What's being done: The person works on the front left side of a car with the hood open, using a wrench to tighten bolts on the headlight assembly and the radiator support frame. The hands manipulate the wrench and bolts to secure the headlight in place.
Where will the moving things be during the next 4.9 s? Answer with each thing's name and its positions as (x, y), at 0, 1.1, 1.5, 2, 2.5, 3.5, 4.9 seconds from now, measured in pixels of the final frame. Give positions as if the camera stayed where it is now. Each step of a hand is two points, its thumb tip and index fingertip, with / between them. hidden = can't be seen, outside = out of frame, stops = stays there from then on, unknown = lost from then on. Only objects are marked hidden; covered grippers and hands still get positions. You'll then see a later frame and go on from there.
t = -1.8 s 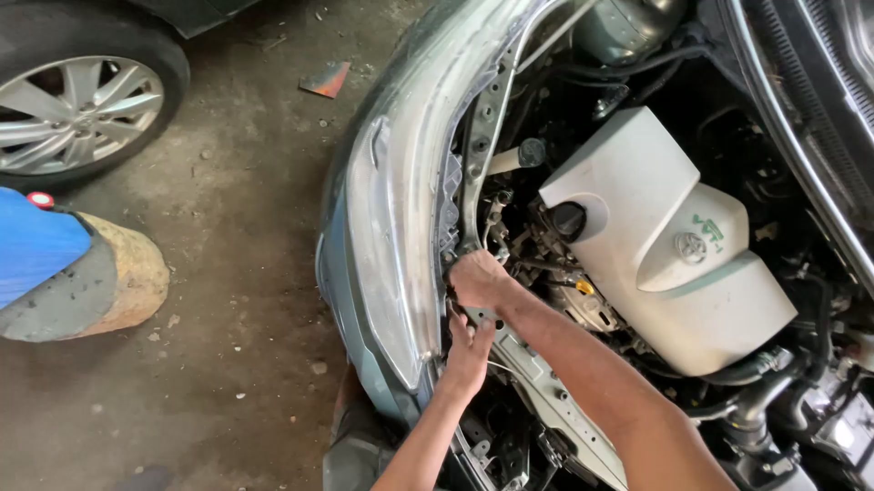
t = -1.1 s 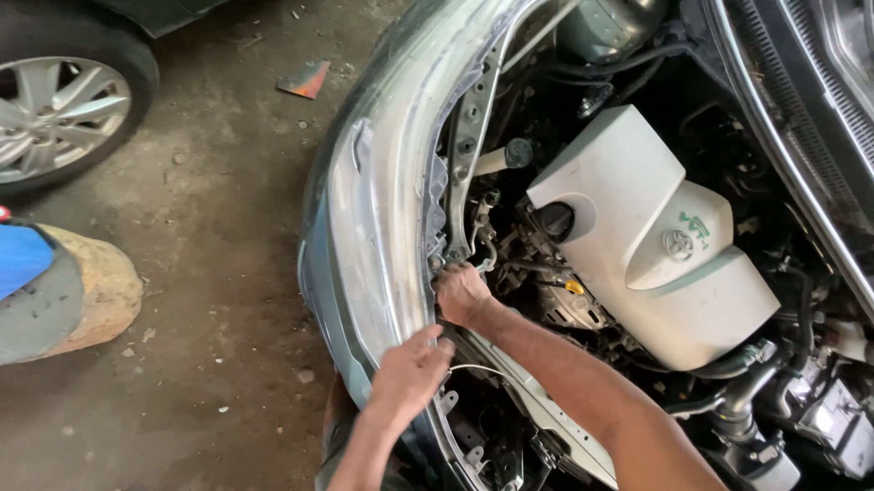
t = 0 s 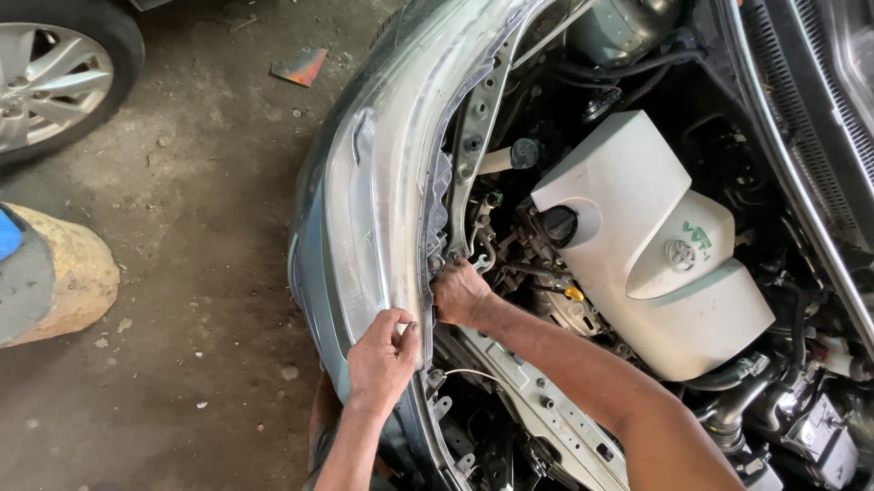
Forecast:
left hand: (414, 328)/(407, 322) (411, 325)/(403, 321) (466, 372)/(458, 350) (453, 324)/(434, 325) (456, 323)/(431, 316) (475, 345)/(440, 328) (460, 381)/(469, 346)

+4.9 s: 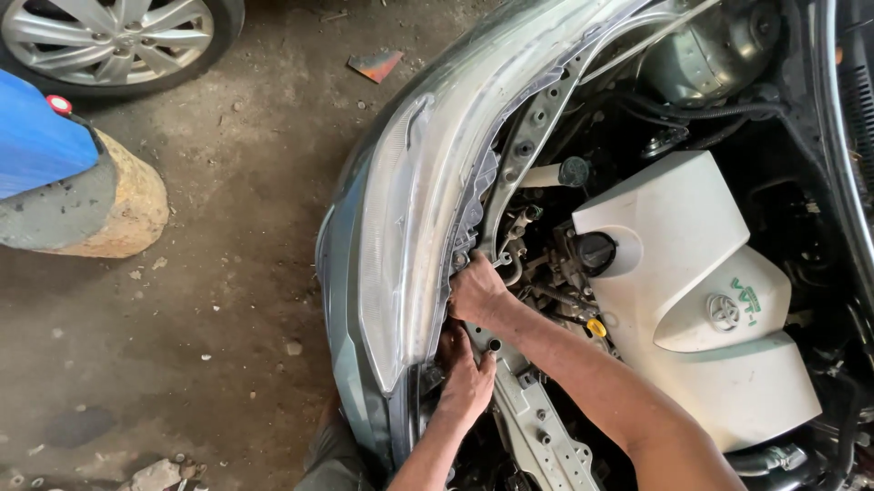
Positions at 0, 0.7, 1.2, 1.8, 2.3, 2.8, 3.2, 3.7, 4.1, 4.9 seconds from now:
small metal wrench: (498, 262) (497, 261) (496, 265) (498, 266) (499, 277) (499, 296) (500, 317) (470, 298) (452, 299) (453, 308)
left hand: (468, 385)/(484, 353) (491, 354)/(455, 328) (495, 354)/(450, 323) (493, 354)/(451, 325) (490, 358)/(448, 327) (494, 350)/(446, 314) (497, 355)/(458, 310) (473, 345)/(477, 317) (474, 329)/(469, 305) (462, 322)/(459, 303)
right hand: (461, 303)/(470, 305) (456, 306)/(467, 304) (462, 303)/(465, 304) (462, 304)/(466, 302) (457, 310)/(460, 301) (476, 282)/(473, 271) (514, 313)/(518, 308) (483, 319)/(482, 298) (465, 316)/(466, 315) (459, 323)/(454, 313)

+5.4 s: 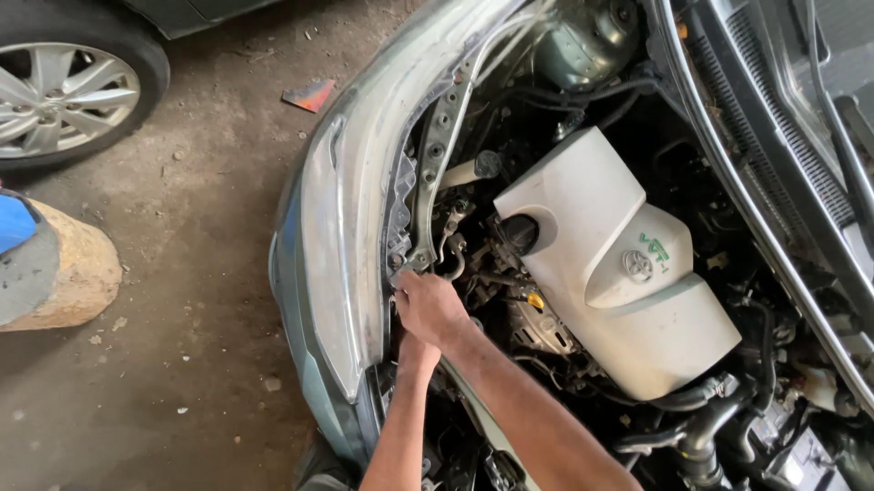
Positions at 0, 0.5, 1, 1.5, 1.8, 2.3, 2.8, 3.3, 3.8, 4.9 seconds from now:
small metal wrench: (395, 297) (408, 298) (410, 296) (405, 297) (409, 303) (403, 295) (416, 299) (423, 291) (406, 277) (422, 300)
left hand: (442, 317)/(436, 293) (411, 299)/(420, 290) (412, 298)/(424, 287) (444, 316)/(437, 303) (437, 315)/(430, 292) (443, 309)/(436, 288) (410, 301)/(421, 286) (405, 308)/(412, 289) (414, 303)/(420, 284) (435, 315)/(429, 296)
right hand: (398, 293)/(401, 287) (424, 306)/(422, 301) (423, 311)/(426, 310) (421, 314)/(419, 304) (423, 313)/(423, 306) (404, 299)/(403, 292) (428, 318)/(432, 304) (435, 311)/(437, 303) (405, 284)/(411, 279) (436, 315)/(445, 316)

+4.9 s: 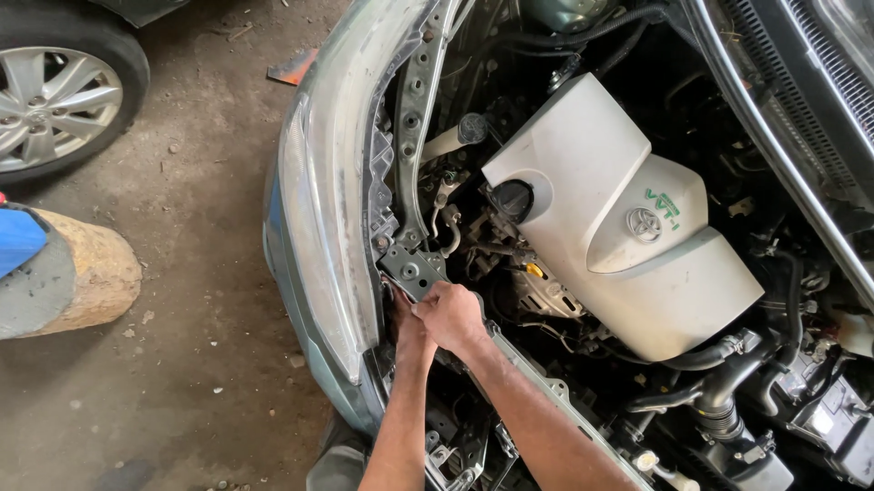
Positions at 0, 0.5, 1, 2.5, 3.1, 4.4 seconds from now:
small metal wrench: (402, 293) (395, 283) (388, 279) (398, 287) (399, 289) (390, 278)
left hand: (429, 301)/(421, 282) (438, 294)/(416, 272) (431, 299)/(427, 273) (425, 290)/(408, 271) (385, 291)/(402, 270) (441, 297)/(419, 275)
right hand: (418, 308)/(428, 308) (404, 294)/(415, 291) (406, 286)/(415, 284) (414, 300)/(424, 296) (420, 306)/(424, 299) (408, 304)/(413, 299)

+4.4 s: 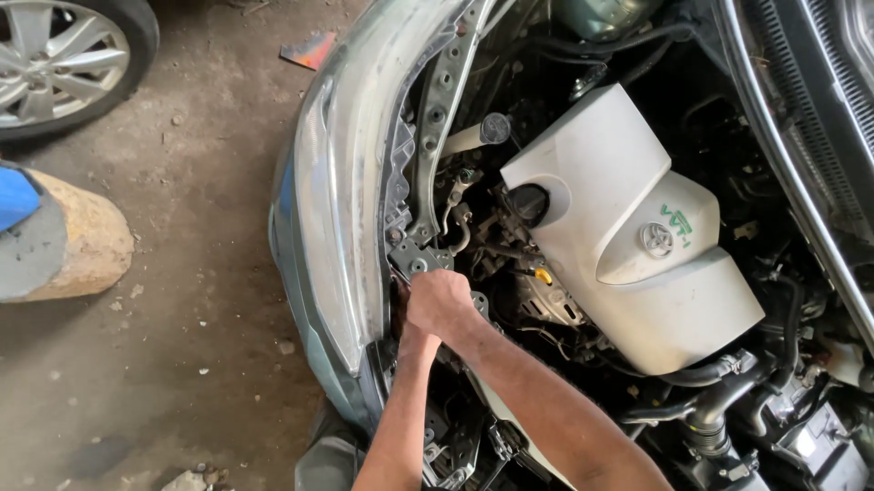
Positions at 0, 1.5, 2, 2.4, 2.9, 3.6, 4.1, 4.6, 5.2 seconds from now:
left hand: (446, 298)/(425, 274) (438, 293)/(423, 280) (445, 299)/(431, 275) (439, 293)/(405, 271) (439, 296)/(422, 275) (444, 308)/(437, 293) (448, 312)/(437, 291) (441, 293)/(432, 269) (429, 292)/(413, 273)
right hand: (417, 303)/(422, 298) (420, 303)/(424, 301) (407, 291)/(416, 286) (420, 304)/(422, 303) (392, 282)/(400, 278) (412, 303)/(419, 298) (404, 294)/(408, 289) (395, 270)/(394, 259) (424, 295)/(423, 282)

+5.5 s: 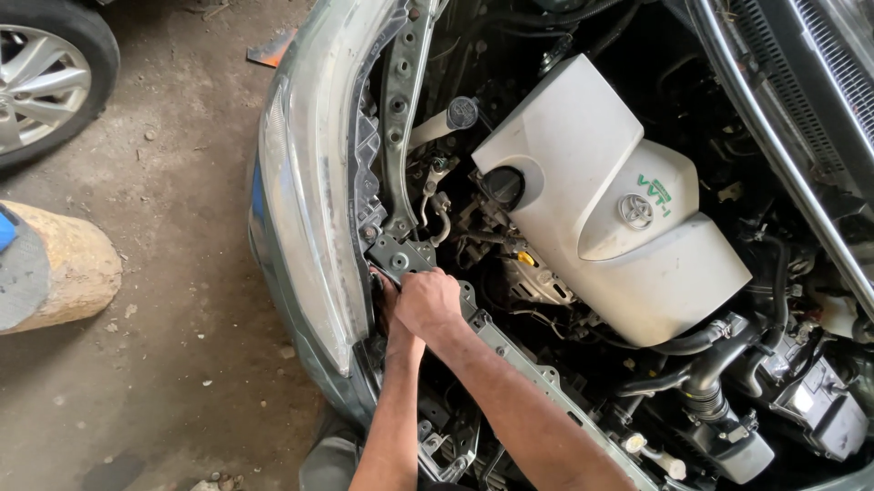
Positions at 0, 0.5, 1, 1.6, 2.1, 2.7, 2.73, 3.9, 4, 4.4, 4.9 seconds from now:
small metal wrench: (388, 280) (385, 278) (382, 277) (384, 272) (383, 277) hidden hidden (416, 288) (409, 266) (451, 292) (443, 262)
left hand: (396, 283)/(377, 272) (425, 285)/(411, 263) (408, 291)/(401, 273) (405, 291)/(389, 269) (431, 302)/(419, 276) (355, 266)/(324, 212) (360, 252)/(330, 194) (411, 223)/(389, 138) (415, 235)/(403, 147) (438, 247)/(469, 212) (415, 249)/(442, 233)
right hand: (404, 298)/(407, 296) (367, 265)/(377, 264) (387, 298)/(393, 288) (400, 289)/(404, 282) (400, 297)/(402, 286) (403, 290)/(408, 282) (402, 287)/(408, 279) (422, 285)/(422, 284) (410, 274)/(408, 276) (455, 298)/(454, 294) (440, 269)/(439, 264)

